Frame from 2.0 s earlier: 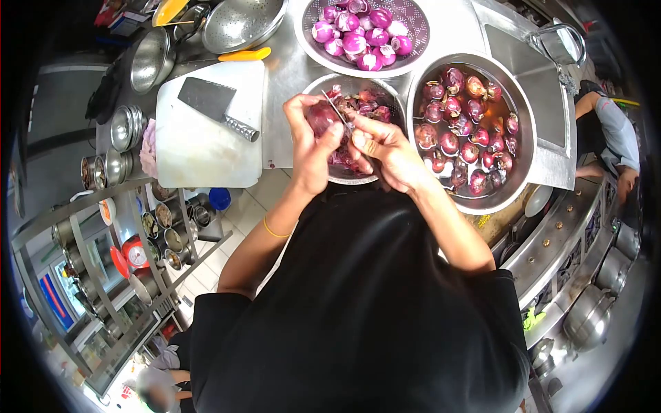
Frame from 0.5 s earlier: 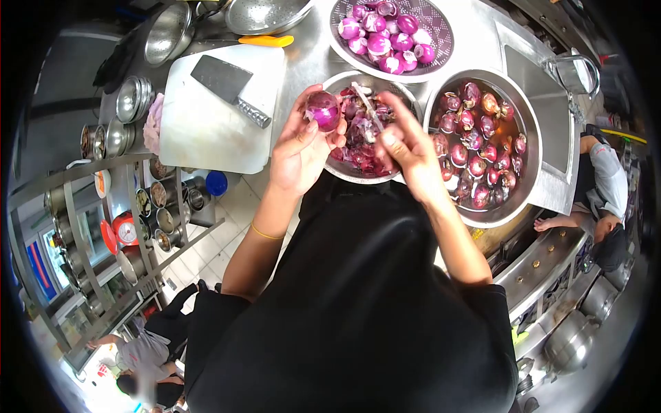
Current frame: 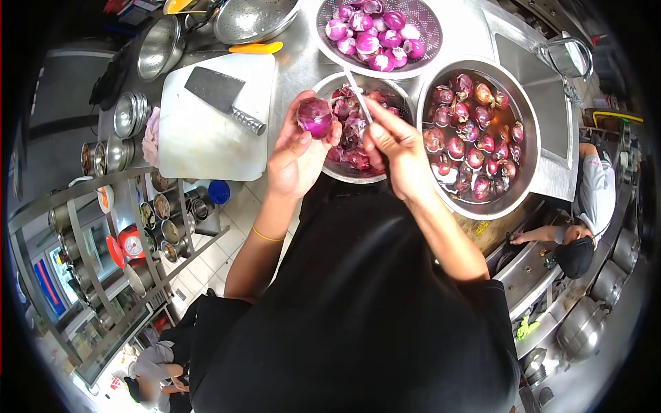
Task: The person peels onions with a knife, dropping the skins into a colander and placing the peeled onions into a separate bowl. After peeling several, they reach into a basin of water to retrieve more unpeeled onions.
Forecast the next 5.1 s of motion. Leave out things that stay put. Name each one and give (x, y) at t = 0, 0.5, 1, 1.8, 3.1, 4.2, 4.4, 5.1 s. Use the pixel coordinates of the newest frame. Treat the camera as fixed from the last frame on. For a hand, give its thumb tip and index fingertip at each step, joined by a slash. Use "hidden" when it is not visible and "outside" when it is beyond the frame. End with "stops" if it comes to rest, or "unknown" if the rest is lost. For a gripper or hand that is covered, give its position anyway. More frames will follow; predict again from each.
small paring knife: (360, 100) (352, 132) (342, 125) (396, 97) (350, 123) (361, 136) (355, 141) (373, 122)
red onion: (314, 116) (327, 123) (334, 128) (340, 126) (338, 125) (333, 132) stops
left hand: (305, 130)/(312, 89) (301, 117)/(340, 101) (314, 122)/(347, 106) (350, 146)/(340, 97) (352, 142)/(331, 99) (322, 131)/(331, 103) (327, 133)/(332, 105) (336, 147)/(333, 109)
right hand: (369, 125)/(360, 99) (376, 144)/(363, 105) (379, 145)/(355, 118) (403, 118)/(396, 91) (377, 148)/(364, 118) (387, 152)/(371, 118) (387, 156)/(367, 125) (393, 132)/(372, 107)

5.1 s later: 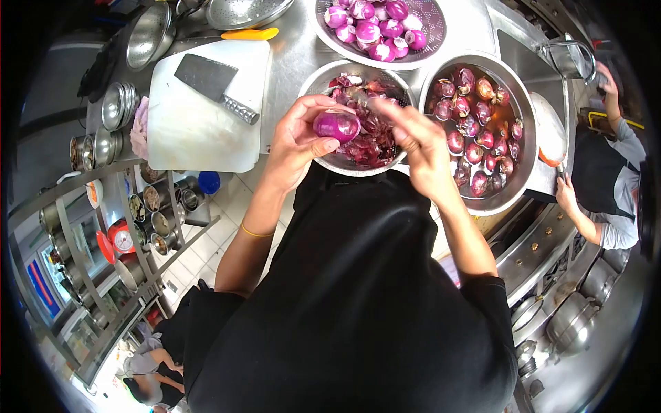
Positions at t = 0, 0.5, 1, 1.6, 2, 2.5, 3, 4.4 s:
small paring knife: (378, 116) (376, 112) (358, 130) (346, 134) (380, 118) (379, 120) (341, 132) (351, 123)
red onion: (337, 125) (325, 118) (327, 126) (334, 133) (330, 127) (314, 126) (308, 125) (322, 129)
left hand: (339, 141)/(335, 100) (327, 130)/(326, 94) (335, 133)/(333, 106) (338, 143)/(341, 113) (336, 146)/(334, 101) (325, 143)/(316, 101) (324, 143)/(309, 99) (345, 150)/(325, 99)
right hand: (398, 126)/(378, 99) (389, 128)/(389, 93) (385, 145)/(375, 109) (384, 154)/(361, 128) (398, 134)/(398, 97) (397, 132)/(392, 96) (364, 149)/(354, 114) (372, 144)/(361, 111)

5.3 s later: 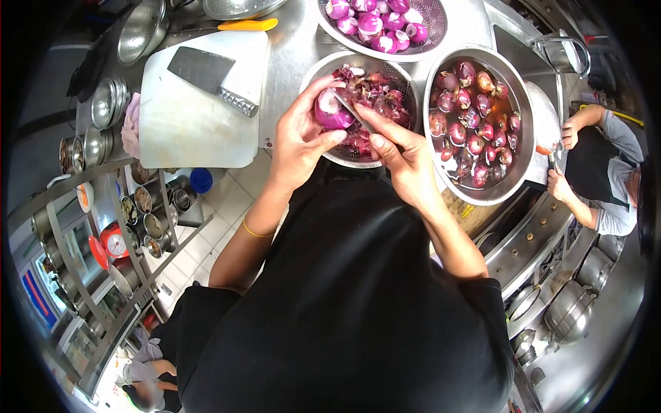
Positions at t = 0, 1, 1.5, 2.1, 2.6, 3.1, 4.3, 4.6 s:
small paring knife: (355, 114) (336, 109) (369, 90) (361, 96) (392, 120) (511, 194) (470, 127) (393, 108)
red onion: (335, 108) (323, 109) (302, 111) (285, 121) outside hidden hidden hidden
red onion: hidden hidden hidden hidden hidden (515, 99) (455, 107) (376, 96)
left hand: (355, 133)/(340, 79) (346, 127)/(317, 71) (294, 128)/(306, 81) (262, 119)/(311, 98) (377, 17)/outside (514, 120)/(519, 106) (454, 103)/(454, 87) (376, 97)/(374, 72)
right hand: (371, 135)/(361, 105) (364, 139)/(350, 109) (380, 111)/(388, 77) (365, 123)/(359, 89) (402, 153)/(408, 111) (510, 215)/(515, 201) (479, 149)/(485, 117) (409, 132)/(414, 94)

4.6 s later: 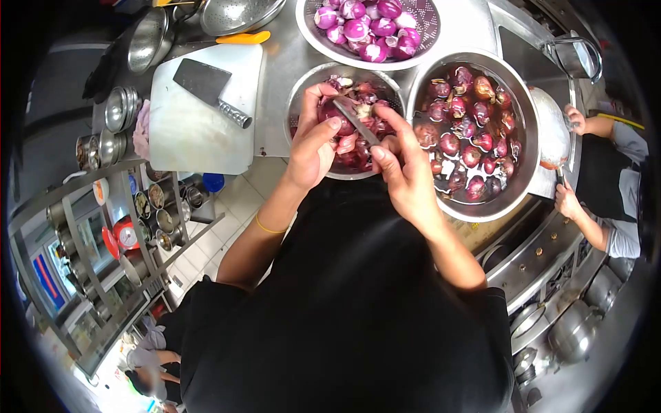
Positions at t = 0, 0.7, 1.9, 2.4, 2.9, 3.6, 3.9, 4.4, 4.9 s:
small paring knife: (357, 124) (309, 119) (338, 123) (355, 98) (341, 123) (336, 122) (340, 126) (342, 120) (342, 112)
red onion: (337, 114) (289, 113) (326, 123) (340, 114) (337, 103) (317, 111) (321, 113) (331, 117) (335, 118)
left hand: (333, 116)/(336, 89) (294, 119)/(291, 90) (321, 124)/(324, 92) (355, 117)/(344, 88) (327, 104)/(337, 78) (312, 112)/(311, 85) (317, 115)/(317, 89) (341, 126)/(322, 94) (343, 126)/(330, 98)
right hand: (375, 149)/(380, 108) (311, 132)/(312, 108) (357, 143)/(351, 113) (375, 122)/(367, 116) (373, 133)/(363, 129) (352, 142)/(357, 95) (359, 145)/(354, 105) (353, 139)/(344, 106) (359, 130)/(345, 102)

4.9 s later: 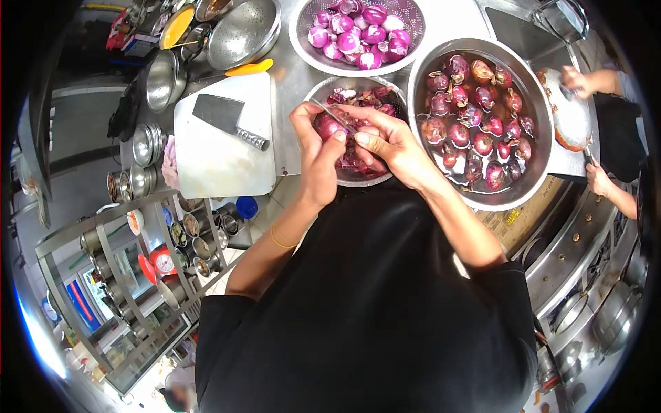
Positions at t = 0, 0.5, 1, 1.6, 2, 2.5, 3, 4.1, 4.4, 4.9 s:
small paring knife: (337, 118) (339, 113) (341, 105) (349, 103) (363, 102) (310, 135) (306, 133) (332, 104) (321, 118) (358, 106)
red onion: (332, 125) (334, 121) (336, 115) (321, 110) (291, 112) (299, 126) (301, 126) (300, 118) (299, 113) (287, 122)
left hand: (339, 130)/(324, 108) (342, 126)/(324, 103) (344, 119)/(333, 97) (324, 107)/(321, 85) (272, 111)/(295, 88) (275, 117)/(307, 108) (279, 119)/(309, 113) (296, 130)/(306, 89) (300, 122)/(303, 84) (288, 136)/(293, 98)
right hand: (355, 131)/(339, 108) (357, 123)/(345, 110) (359, 117)/(348, 104) (366, 115)/(350, 111) (367, 118)/(371, 90) (329, 154)/(322, 114) (327, 147)/(306, 115) (336, 127)/(326, 100) (331, 128)/(321, 105) (356, 110)/(356, 80)

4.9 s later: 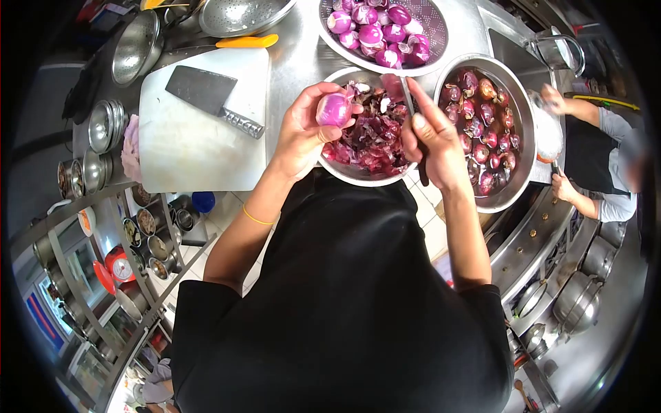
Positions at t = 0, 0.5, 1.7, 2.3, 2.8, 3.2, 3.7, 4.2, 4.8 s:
small paring knife: (411, 108) (377, 106) (362, 140) (357, 135) (397, 116) (385, 125) (401, 137) (405, 140) (361, 139)
red onion: (334, 110) (338, 109) (343, 125) (344, 125) (351, 128) (336, 108) (325, 104) (340, 116) (339, 118)
left hand: (341, 127)/(339, 83) (360, 129)/(336, 88) (311, 93)/(360, 111) (313, 93)/(364, 111) (335, 119)/(362, 110) (340, 121)/(336, 85) (325, 114)/(322, 80) (338, 122)/(336, 87) (360, 140)/(335, 91)
right hand: (415, 113)/(408, 82) (386, 128)/(373, 102) (385, 149)/(379, 115) (384, 152)/(368, 118) (408, 139)/(395, 111) (412, 150)/(400, 123) (414, 144)/(403, 124) (415, 158)/(432, 114) (382, 156)/(383, 109)

